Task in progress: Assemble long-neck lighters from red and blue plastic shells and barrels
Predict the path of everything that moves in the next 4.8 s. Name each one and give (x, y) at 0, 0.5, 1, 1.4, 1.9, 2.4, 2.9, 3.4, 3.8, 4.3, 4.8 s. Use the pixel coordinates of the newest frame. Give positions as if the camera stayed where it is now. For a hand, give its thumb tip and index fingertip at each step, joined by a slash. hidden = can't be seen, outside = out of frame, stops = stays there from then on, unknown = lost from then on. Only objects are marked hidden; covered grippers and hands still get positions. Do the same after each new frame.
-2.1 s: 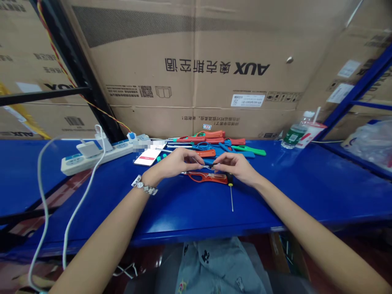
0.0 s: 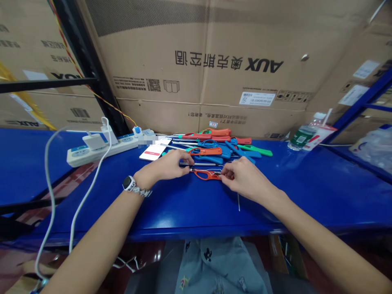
small dark igniter piece: (220, 173) (216, 172) (213, 172) (214, 173) hidden hidden hidden hidden hidden hidden hidden
left hand: (186, 169)/(193, 167) (193, 171)/(198, 168) (208, 175)/(212, 175) (207, 173)/(210, 176) (206, 174)/(209, 180) (204, 176)/(205, 184) (210, 180)/(210, 181) (211, 180)/(212, 180) (211, 182)/(212, 173) (195, 174)/(199, 170) (192, 169)/(193, 175)
right hand: (223, 176)/(221, 180) (216, 175)/(216, 178) (216, 175)/(211, 176) (216, 177)/(211, 176) (216, 179)/(210, 177) (218, 181)/(210, 180) (217, 185)/(211, 179) (219, 180)/(216, 177) (220, 180)/(215, 175) (212, 178)/(208, 176) (211, 177)/(209, 176)

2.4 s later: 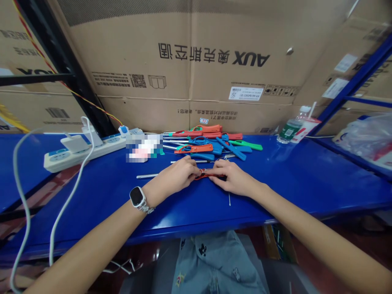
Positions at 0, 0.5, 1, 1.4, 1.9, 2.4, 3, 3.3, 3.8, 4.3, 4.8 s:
black and yellow screwdriver: (229, 193) (229, 193) (229, 193) (229, 193) (229, 193) (229, 193) (229, 193) (229, 193) (234, 190) (243, 187) (243, 187)
left hand: (196, 174)/(197, 181) (201, 178)/(202, 178) (202, 177)/(204, 177) (202, 179)/(203, 170) (186, 172)/(191, 168) (183, 168)/(185, 173) (181, 168)/(186, 173) (180, 168)/(185, 172) (184, 171)/(191, 170) (179, 169)/(185, 168) (181, 168)/(187, 171)

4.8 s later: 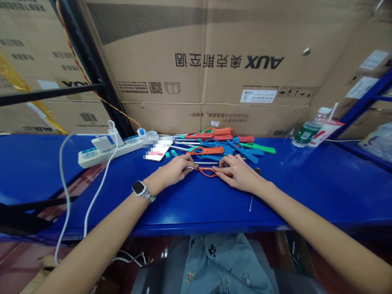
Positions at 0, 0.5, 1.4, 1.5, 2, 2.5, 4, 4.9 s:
left hand: (192, 168)/(198, 171) (193, 168)/(199, 170) (194, 155)/(198, 153) (195, 153)/(200, 149) (195, 151)/(199, 146) (191, 145)/(194, 145) (210, 160)/(210, 155) (218, 149)/(213, 156)
right hand: (216, 173)/(211, 172) (216, 173)/(211, 172) (218, 161)/(212, 158) (216, 154)/(211, 150) (214, 149)/(210, 150) (221, 152)/(214, 148) (212, 158)/(208, 158) (218, 150)/(222, 160)

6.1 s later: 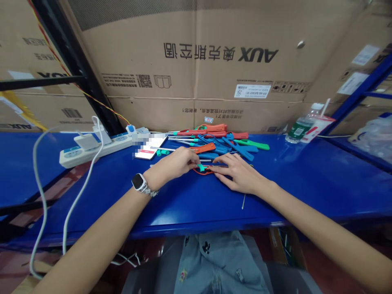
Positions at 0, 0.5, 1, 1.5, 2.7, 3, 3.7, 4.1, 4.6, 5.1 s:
black and yellow screwdriver: (246, 192) (246, 192) (246, 192) (246, 192) (246, 192) (246, 192) (246, 192) (246, 192) (246, 192) (248, 183)
left hand: (198, 164)/(199, 169) (201, 166)/(202, 169) (201, 167)/(202, 170) (199, 172)/(199, 174) (201, 168)/(200, 167) (200, 165)/(200, 171) (200, 168)/(200, 172) (200, 166)/(199, 172) (194, 168)/(199, 171) (194, 170)/(197, 174)
right hand: (216, 175)/(207, 171) (216, 177)/(207, 173) (209, 170)/(207, 168) (206, 169)/(206, 168) (207, 167)/(202, 164) stops

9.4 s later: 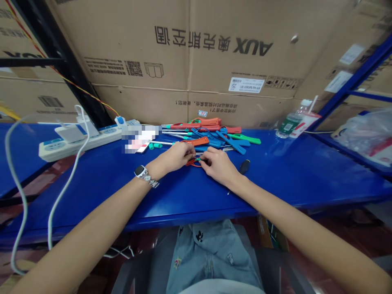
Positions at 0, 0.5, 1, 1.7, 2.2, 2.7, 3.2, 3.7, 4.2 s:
open red lighter shell with metal barrel: (197, 163) (198, 163) (199, 163) (201, 160) (200, 161) (201, 162) (200, 162) (203, 162) (207, 161)
left hand: (191, 155)/(193, 159) (194, 154)/(194, 159) (195, 157)/(196, 157) (194, 164)/(201, 167) (192, 165)/(197, 168) (198, 165)/(199, 156) (197, 162)/(196, 161) (192, 158)/(191, 162) (201, 165)/(203, 165)
right hand: (201, 161)/(201, 164) (201, 161)/(201, 164) (202, 160)/(201, 163) (202, 159)/(201, 162) (200, 162)/(199, 163) (204, 162)/(197, 157) (201, 163)/(196, 159) (202, 164)/(201, 157) (214, 160)/(209, 158)

